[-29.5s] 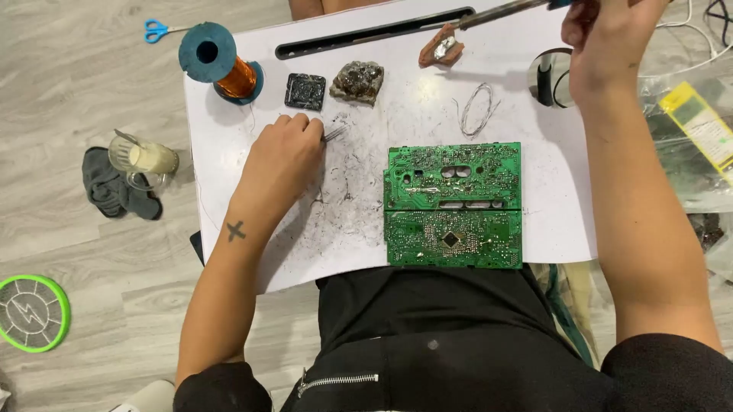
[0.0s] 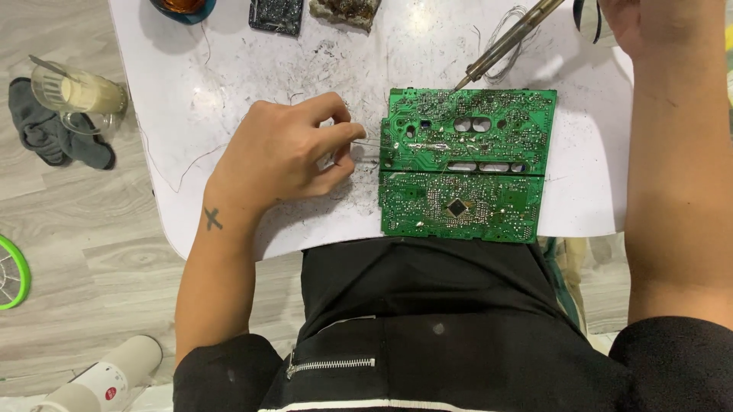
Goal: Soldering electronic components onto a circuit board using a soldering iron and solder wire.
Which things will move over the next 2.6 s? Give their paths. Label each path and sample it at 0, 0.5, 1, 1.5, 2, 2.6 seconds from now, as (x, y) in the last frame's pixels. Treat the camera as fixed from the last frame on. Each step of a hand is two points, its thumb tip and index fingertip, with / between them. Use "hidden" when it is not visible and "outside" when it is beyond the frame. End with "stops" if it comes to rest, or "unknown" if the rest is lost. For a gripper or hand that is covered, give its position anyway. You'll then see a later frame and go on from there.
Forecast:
soldering iron with teal handle: hidden hidden hidden (528, 143) (562, 172) (586, 159)
metal tweezers: (360, 159) (367, 169) (364, 210) (364, 206) (372, 207) (382, 203)
left hand: (346, 144)/(353, 134) (337, 172)/(354, 158) (349, 209)/(359, 202) (350, 211)/(358, 198) (352, 212)/(363, 201) (364, 218)/(377, 194)

